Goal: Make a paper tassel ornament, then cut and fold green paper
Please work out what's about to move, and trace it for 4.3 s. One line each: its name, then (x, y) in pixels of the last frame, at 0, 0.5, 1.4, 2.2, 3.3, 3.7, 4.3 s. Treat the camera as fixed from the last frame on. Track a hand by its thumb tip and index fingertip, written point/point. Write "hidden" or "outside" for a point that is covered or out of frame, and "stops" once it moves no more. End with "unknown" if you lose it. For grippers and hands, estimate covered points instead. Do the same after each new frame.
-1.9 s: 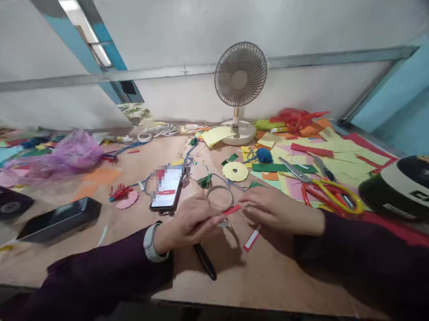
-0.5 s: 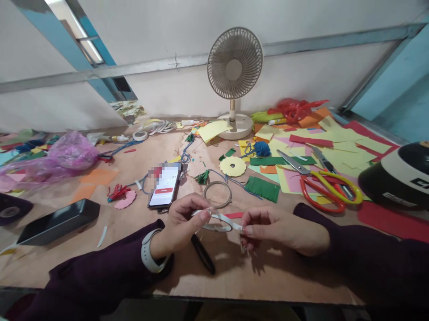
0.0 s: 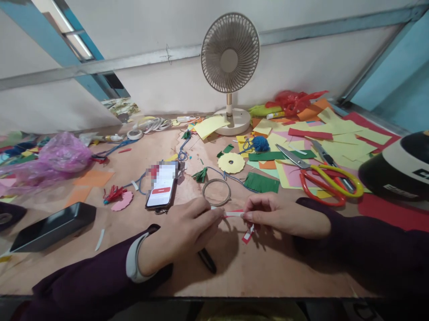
thin roll of white double-sided tape: (214, 210) (211, 206) (199, 202) (202, 203) stops
right hand: (238, 216)/(247, 222) (239, 215)/(249, 217) (244, 205)/(245, 206) (250, 211)/(250, 214) stops

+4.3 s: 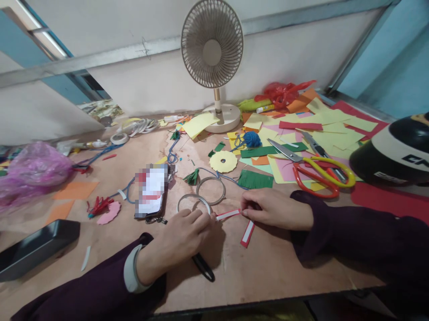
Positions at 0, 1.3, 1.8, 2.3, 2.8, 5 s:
red paper strip: (228, 215) (225, 216) (223, 216) (224, 216) (222, 214) (228, 205)
thin roll of white double-sided tape: (194, 208) (194, 205) (194, 204) (194, 202) (189, 207) (206, 208)
left hand: (210, 226)/(217, 221) (210, 224)/(214, 220) (209, 226)/(211, 222) (210, 225)/(209, 224) (202, 224)/(209, 217) (212, 212)/(212, 202)
right hand: (244, 211)/(244, 213) (240, 221)/(238, 221) (239, 226)/(226, 219) (236, 248)/(221, 220) (241, 240)/(227, 213) (319, 168)/(331, 178)

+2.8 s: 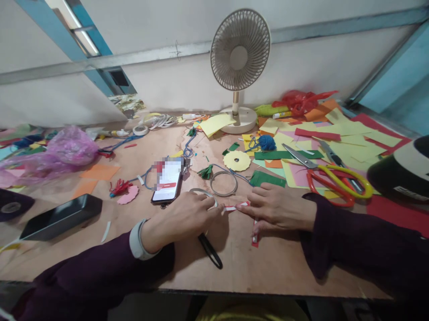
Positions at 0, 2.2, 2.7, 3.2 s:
red paper strip: (234, 208) (241, 199) (239, 196) (242, 195)
thin roll of white double-sided tape: (203, 197) (220, 199) stops
scissors with red and yellow handles: (322, 174) (332, 174) (321, 205) (306, 248)
left hand: (214, 214)/(221, 209) (226, 203)/(225, 195) (224, 203)/(223, 200) (224, 201)/(222, 201)
right hand: (251, 233)/(238, 208) (335, 176)/(346, 187) unknown

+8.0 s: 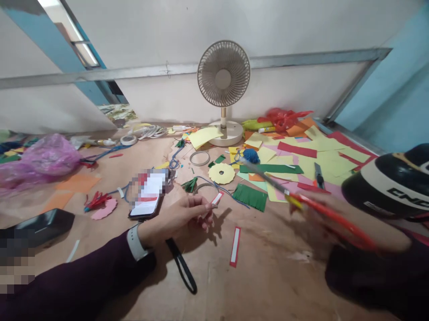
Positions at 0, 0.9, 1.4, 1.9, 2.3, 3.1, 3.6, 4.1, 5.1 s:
red paper strip: (216, 201) (216, 211) (217, 209) (219, 214) (218, 212) (219, 223) (213, 221) (216, 219) (218, 221)
scissors with red and yellow handles: hidden (291, 183) (295, 183) (287, 150) (283, 151) stops
orange and black utility knife: (320, 179) hidden hidden hidden (306, 189) (297, 159) (245, 198) (239, 208) (228, 217)
left hand: (217, 206)/(210, 214) (214, 217)/(207, 224) (214, 217)/(208, 224) (215, 220)/(209, 227) (214, 217)/(209, 227) (208, 225)/(208, 228) (211, 226)/(203, 222) (208, 219)/(200, 228) (210, 239)/(217, 228)

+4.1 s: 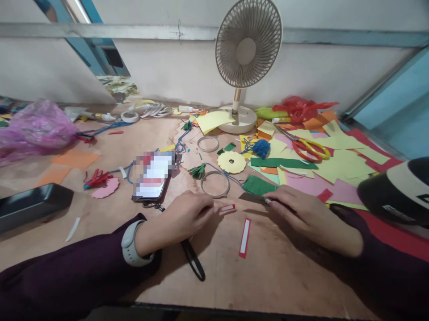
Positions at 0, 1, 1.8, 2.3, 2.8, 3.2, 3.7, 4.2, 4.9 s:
orange and black utility knife: (268, 202) (256, 214) (258, 210) stops
left hand: (218, 208)/(208, 216) (219, 228)/(226, 218) (217, 227)/(228, 218) (217, 226)/(227, 216) stops
right hand: (272, 204)/(262, 200) (252, 207)/(258, 213) (244, 205)/(258, 212) (242, 206)/(255, 213) (241, 208)/(254, 213) (242, 209)/(254, 210) (242, 209)/(254, 210) stops

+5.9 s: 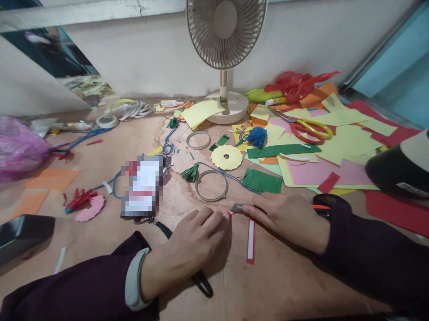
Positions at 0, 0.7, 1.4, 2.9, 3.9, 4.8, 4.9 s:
orange and black utility knife: (260, 209) (260, 210) (261, 209) (263, 208) (273, 197) (322, 174) (322, 174)
left hand: (216, 232)/(227, 221) (216, 230)/(227, 221) (217, 228)/(229, 217) (217, 229)/(227, 221) (218, 228)/(227, 219) (223, 221)/(225, 215) (223, 219)/(221, 219)
right hand: (244, 208)/(257, 208) (244, 210)/(258, 210) (244, 209)/(258, 208) (247, 207)/(261, 206) (257, 197)/(273, 197) (251, 211)/(246, 213) (245, 212)/(242, 212)

